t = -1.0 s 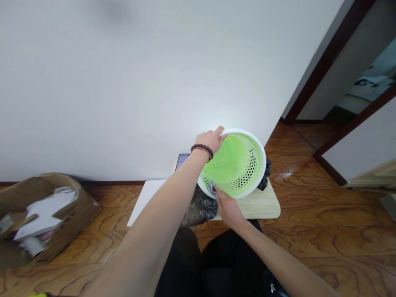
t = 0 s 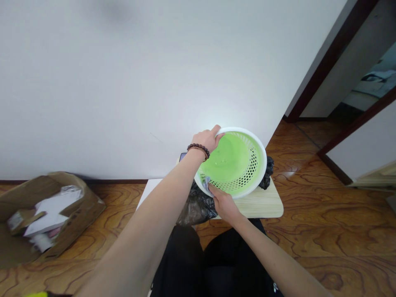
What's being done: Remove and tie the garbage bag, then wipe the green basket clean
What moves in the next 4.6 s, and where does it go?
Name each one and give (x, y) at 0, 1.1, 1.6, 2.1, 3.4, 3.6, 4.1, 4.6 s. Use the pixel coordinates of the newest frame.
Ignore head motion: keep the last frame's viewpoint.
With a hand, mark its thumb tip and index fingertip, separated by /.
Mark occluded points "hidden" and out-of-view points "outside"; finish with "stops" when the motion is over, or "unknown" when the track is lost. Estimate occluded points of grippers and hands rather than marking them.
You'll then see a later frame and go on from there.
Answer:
small grey wiping cloth: (208, 183) (221, 191) (212, 184) (218, 187) (232, 185) (231, 185) (237, 182) (227, 188)
left hand: (224, 134)/(218, 130) (225, 134)/(219, 131) (225, 134)/(219, 131) (205, 141)/(203, 132) (236, 132)/(235, 125) stops
right hand: (217, 197)/(207, 185) (228, 200)/(220, 193) (215, 198)/(212, 185) (226, 199)/(218, 190) (237, 193)/(233, 189) (234, 190)/(233, 190) (243, 186)/(241, 188) (232, 193)/(229, 192)

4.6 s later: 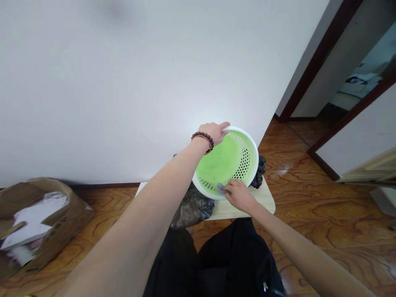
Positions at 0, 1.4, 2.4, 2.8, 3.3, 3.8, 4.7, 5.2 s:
small grey wiping cloth: (221, 188) (220, 198) (235, 189) (208, 191) (217, 192) (227, 191) (209, 189) (225, 190)
right hand: (226, 193)/(223, 192) (221, 200)/(216, 189) (239, 191)/(231, 187) (213, 196)/(207, 189) (221, 195)/(215, 190) (233, 196)/(224, 191) (215, 196)/(209, 189) (233, 196)/(225, 192)

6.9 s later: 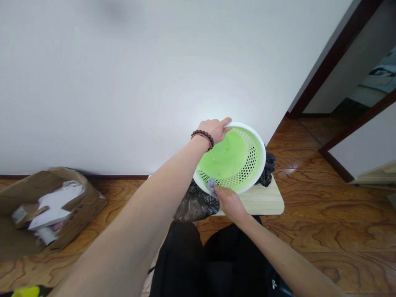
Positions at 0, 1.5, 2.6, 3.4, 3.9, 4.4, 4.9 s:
small grey wiping cloth: (212, 185) (222, 190) (212, 185) (219, 188) (216, 187) (221, 187) (215, 186)
right hand: (220, 194)/(213, 188) (231, 194)/(223, 188) (219, 193)/(214, 187) (228, 193)/(222, 188) (225, 193)/(218, 188) (230, 192)/(224, 188) (222, 190)/(217, 188)

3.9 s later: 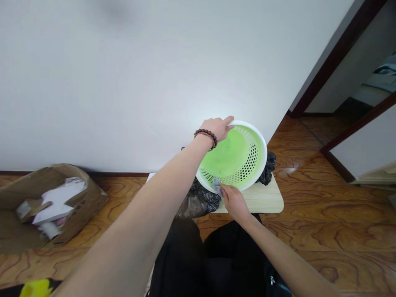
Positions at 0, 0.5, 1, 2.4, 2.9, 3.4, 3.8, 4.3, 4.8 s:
left hand: (234, 126)/(232, 121) (236, 127)/(233, 122) (235, 126)/(232, 121) (235, 127)/(231, 122) (234, 128)/(228, 123) (235, 130)/(227, 125) (235, 132)/(225, 126) (232, 132)/(223, 127) (224, 137)/(222, 132)
right hand: (226, 190)/(220, 186) (231, 190)/(225, 186) (224, 188)/(219, 186) (231, 190)/(225, 186) (218, 186)/(214, 185) (227, 187)/(223, 187) stops

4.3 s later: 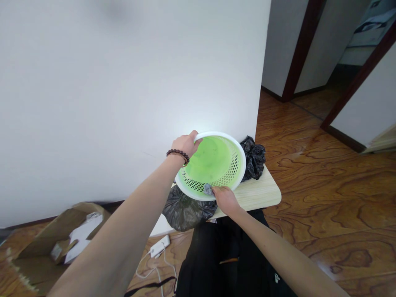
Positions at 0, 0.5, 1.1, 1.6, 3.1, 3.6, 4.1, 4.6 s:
green plastic basket with white rim: (210, 167) (211, 169) (208, 172) (213, 162) (205, 168) (203, 163) (174, 167) (161, 192)
small grey wiping cloth: (209, 190) (209, 191) (217, 192) (223, 184) (218, 189) (214, 184) (202, 185) (208, 197)
left hand: (203, 140)/(196, 137) (198, 146)/(197, 142) (186, 155)/(183, 156) (178, 147)/(178, 151) (180, 180)/(189, 178) (202, 193)/(200, 184) (181, 220)/(169, 200) (178, 254)/(162, 227)
right hand: (217, 192)/(214, 193) (216, 193)/(214, 194) (225, 194)/(222, 194) (233, 186)/(228, 185) (225, 187)/(225, 189) (222, 183)/(221, 184) (208, 190)/(208, 186) (211, 197)/(216, 196)

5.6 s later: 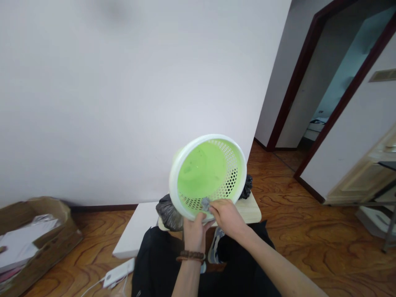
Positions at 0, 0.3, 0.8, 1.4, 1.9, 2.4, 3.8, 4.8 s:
green plastic basket with white rim: (208, 177) (204, 172) (201, 171) (199, 171) (206, 173) (206, 173) (200, 173) (205, 173)
small grey wiping cloth: (206, 204) (219, 191) (220, 186) (217, 186) (218, 190) (218, 192) (208, 201) (216, 203)
left hand: (207, 212)/(198, 200) (205, 211)/(194, 198) (203, 209)/(192, 197) (201, 209)/(189, 198) (204, 212)/(192, 198) (205, 212)/(192, 198) (201, 211)/(189, 197) (206, 211)/(195, 196)
right hand: (214, 205)/(212, 206) (223, 195)/(220, 194) (226, 191)/(223, 191) (222, 192)/(218, 189) (222, 196)/(219, 193) (222, 198)/(219, 195) (216, 209)/(209, 202) (221, 205)/(219, 204)

